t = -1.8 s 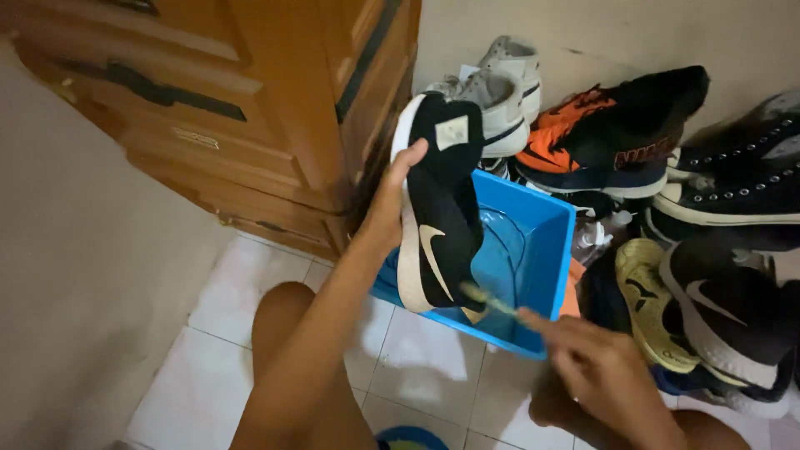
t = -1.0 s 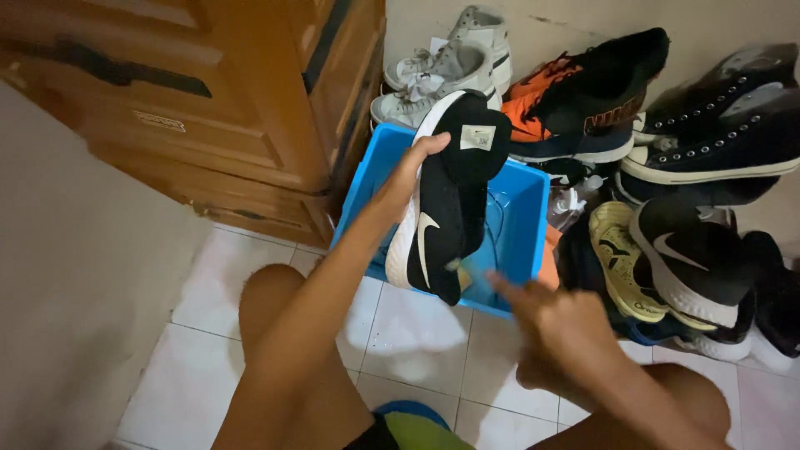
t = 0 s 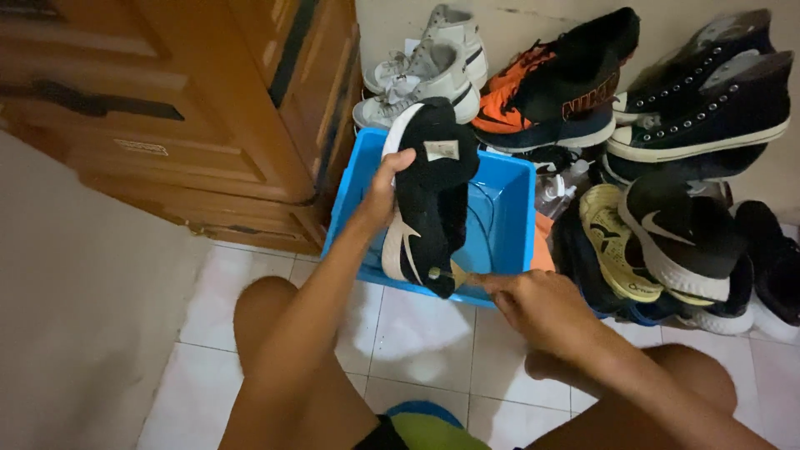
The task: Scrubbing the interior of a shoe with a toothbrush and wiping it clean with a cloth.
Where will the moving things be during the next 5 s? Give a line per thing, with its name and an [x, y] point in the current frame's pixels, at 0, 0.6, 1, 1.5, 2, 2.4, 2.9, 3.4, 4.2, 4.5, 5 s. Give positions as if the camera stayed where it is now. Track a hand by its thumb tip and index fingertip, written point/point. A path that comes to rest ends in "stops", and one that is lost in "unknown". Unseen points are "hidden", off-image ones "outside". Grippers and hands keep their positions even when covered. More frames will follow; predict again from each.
black sneaker with white swoosh and white sole: [429, 202] [433, 195] [434, 196] [429, 203] [433, 210] [436, 212] [439, 223] [437, 235] stops
yellowish toothbrush: [465, 278] [479, 256] [466, 283] [469, 275] [475, 282] [496, 251] [494, 248] [491, 236] stops
left hand: [418, 149]/[428, 146] [408, 143]/[431, 139] [408, 155]/[422, 149] [406, 141]/[426, 144] [410, 145]/[429, 140] [413, 147]/[434, 145] [419, 157]/[436, 154] [446, 164]/[441, 174] [445, 166]/[442, 175] [438, 168]/[441, 174] [430, 171]/[447, 172]
right hand: [502, 292]/[481, 293] [523, 304]/[494, 254] [493, 316]/[471, 285] [503, 312]/[485, 276] [506, 321]/[493, 284] [538, 304]/[512, 256] [551, 336]/[504, 250] [529, 266]/[502, 234] [534, 263]/[501, 229] [531, 303]/[506, 238] [517, 275]/[502, 226]

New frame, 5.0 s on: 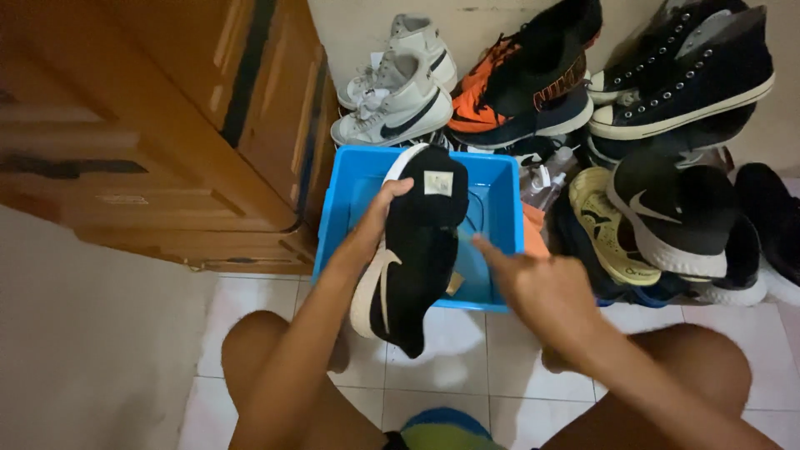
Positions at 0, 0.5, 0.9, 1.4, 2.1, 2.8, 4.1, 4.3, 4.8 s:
black sneaker with white swoosh and white sole: [412, 247] [410, 249] [408, 250] [411, 243] [410, 235] [402, 230] [417, 240] [422, 245] [426, 242]
yellowish toothbrush: [470, 238] [468, 241] [458, 270] [458, 245] [456, 290] [455, 259] [470, 246] [473, 228] [457, 285]
left hand: [402, 184]/[424, 181] [399, 185]/[410, 179] [406, 186]/[426, 188] [390, 183]/[411, 174] [385, 174]/[403, 169] [344, 184]/[366, 173] [384, 180]/[407, 173] [394, 186]/[411, 179] [387, 197]/[413, 187]
right hand: [504, 278]/[483, 230] [510, 280]/[484, 234] [500, 309]/[467, 264] [508, 289]/[482, 241] [498, 324]/[464, 284] [496, 306]/[473, 256] [517, 291]/[495, 244] [508, 273]/[486, 225] [466, 281]/[436, 283]

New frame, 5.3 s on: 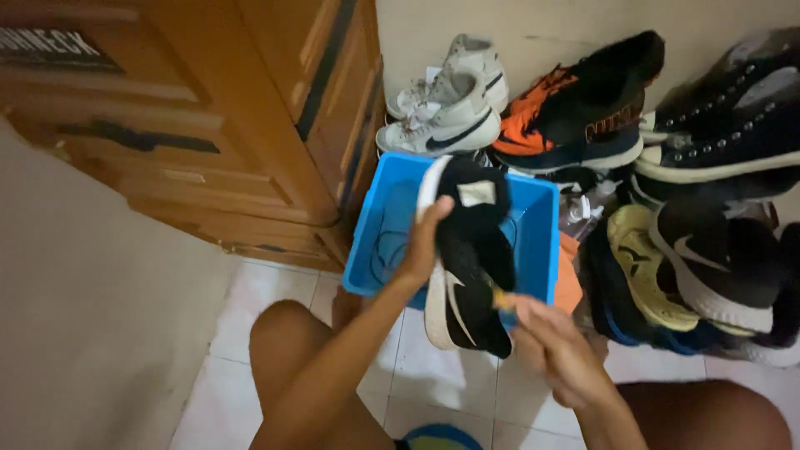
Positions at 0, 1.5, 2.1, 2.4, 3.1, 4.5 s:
black sneaker with white swoosh and white sole: [466, 256] [482, 282] [492, 282] [489, 289] [498, 291] [463, 277]
yellowish toothbrush: [500, 297] [511, 323] hidden hidden hidden [505, 352]
left hand: [440, 206]/[457, 208] [452, 228]/[478, 223] [449, 254]/[455, 237] [464, 216]/[486, 193] [483, 214]/[496, 204] [422, 198]/[447, 190]
right hand: [524, 312]/[498, 304] [520, 323]/[521, 323] [522, 317]/[535, 330] [510, 323]/[522, 338] [534, 325]/[536, 329] [511, 356]/[494, 356]

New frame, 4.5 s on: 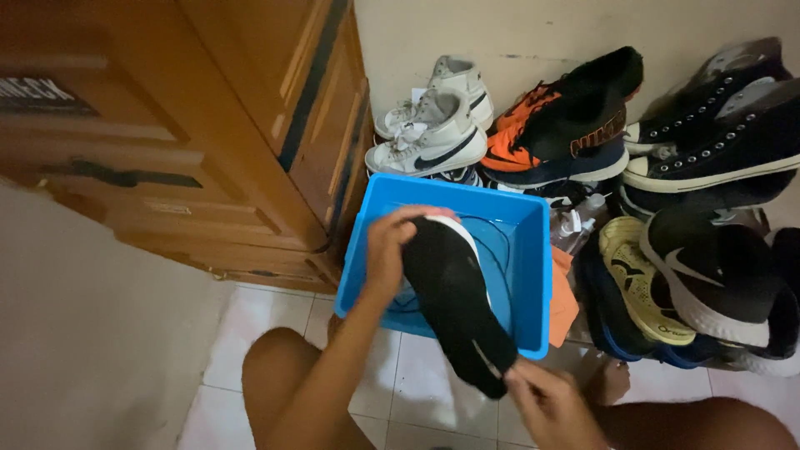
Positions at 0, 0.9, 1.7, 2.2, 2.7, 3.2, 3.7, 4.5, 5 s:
black sneaker with white swoosh and white sole: [456, 301] [403, 246] [408, 252] [408, 252] [423, 256] [442, 269] [465, 283] [471, 315] [476, 322]
yellowish toothbrush: [504, 374] [497, 263] [524, 254] [523, 267] [519, 329] [493, 332] hidden hidden hidden
left hand: [412, 222]/[437, 212] [330, 165]/[362, 151] [335, 178]/[371, 160] [336, 178]/[372, 160] [353, 194]/[385, 169] [381, 212]/[416, 184] [395, 230]/[426, 208] [423, 239]/[451, 228] [428, 243]/[456, 231]
right hand: [510, 378]/[493, 378] [519, 300]/[502, 275] [553, 320]/[539, 268] [550, 328]/[540, 286] [555, 370]/[534, 367] [509, 341]/[493, 353] [500, 329]/[489, 310] [489, 364]/[495, 325] [491, 361]/[489, 344]

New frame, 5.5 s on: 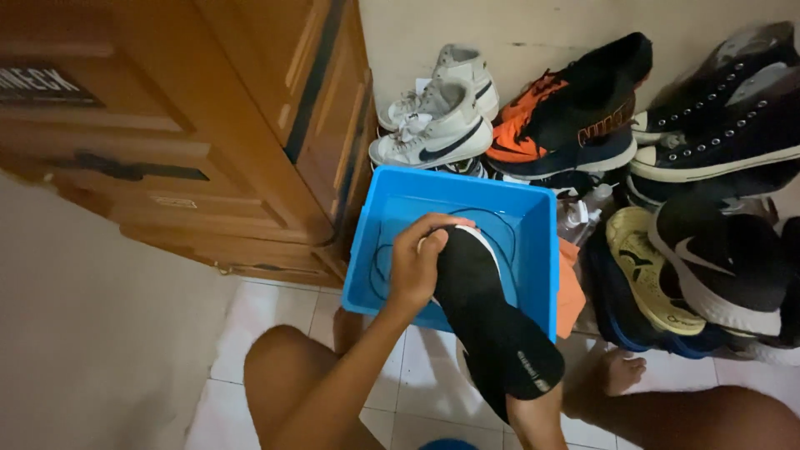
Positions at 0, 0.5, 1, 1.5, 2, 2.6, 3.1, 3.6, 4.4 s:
black sneaker with white swoosh and white sole: [492, 319] [484, 301] [475, 316] [473, 306] [487, 301] [477, 285] [475, 286] [484, 301] [473, 316]
yellowish toothbrush: hidden hidden hidden hidden hidden [509, 358] [522, 339] [522, 352] [523, 373]
left hand: [445, 228]/[467, 220] [429, 238]/[451, 224] [442, 242]/[452, 232] [434, 222]/[440, 220] [446, 235]/[449, 226] [418, 229]/[418, 222] [408, 219]/[415, 211] [443, 227]/[449, 224] [450, 222]/[449, 229]
right hand: [518, 335]/[519, 308] [517, 335]/[506, 316] [487, 370]/[480, 342] [499, 374]/[496, 350] [535, 344]/[509, 331] [528, 352]/[533, 372] [535, 348]/[519, 348] [534, 364]/[519, 350] [523, 384]/[515, 371]

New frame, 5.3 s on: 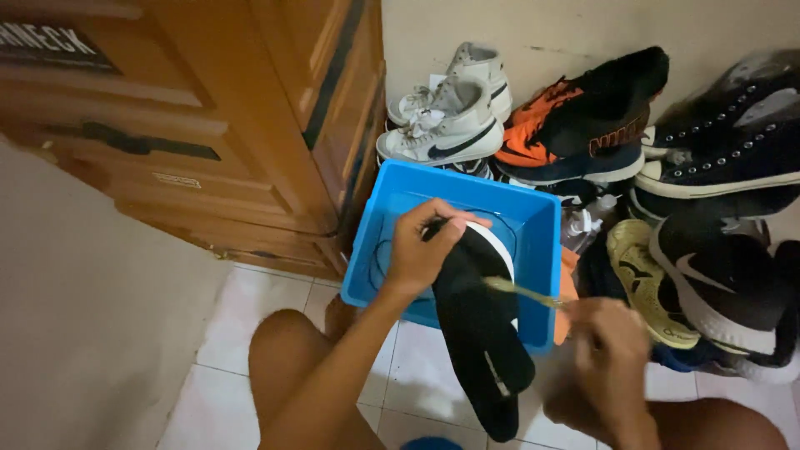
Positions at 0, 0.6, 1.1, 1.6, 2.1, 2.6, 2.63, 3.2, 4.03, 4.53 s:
black sneaker with white swoosh and white sole: [481, 328] [480, 330] [434, 297] [428, 305] [518, 285] [578, 259] [575, 259] [482, 253] [507, 240] [489, 230]
yellowish toothbrush: [531, 295] [520, 273] [534, 247] [489, 259] hidden hidden hidden hidden hidden hidden
orange cloth: [569, 283] [569, 283] [569, 283] [569, 283] [569, 283] [569, 283] [569, 283] [569, 283] [559, 252] [511, 260]
left hand: [462, 223]/[462, 231] [457, 223]/[458, 231] [422, 203]/[428, 206] [418, 199]/[428, 206] [479, 218]/[460, 193] [536, 338]/[518, 293] [534, 337]/[516, 296] [459, 296]/[447, 242] [480, 269]/[494, 227] [460, 250]/[479, 217]
right hand: [581, 323]/[568, 325] [566, 291]/[561, 294] [546, 260]/[550, 256] [502, 280]/[504, 254] [526, 315]/[519, 293] [538, 303]/[582, 280] [536, 304]/[582, 280] [593, 293]/[592, 285] [538, 285]/[577, 233] [485, 301]/[496, 256]

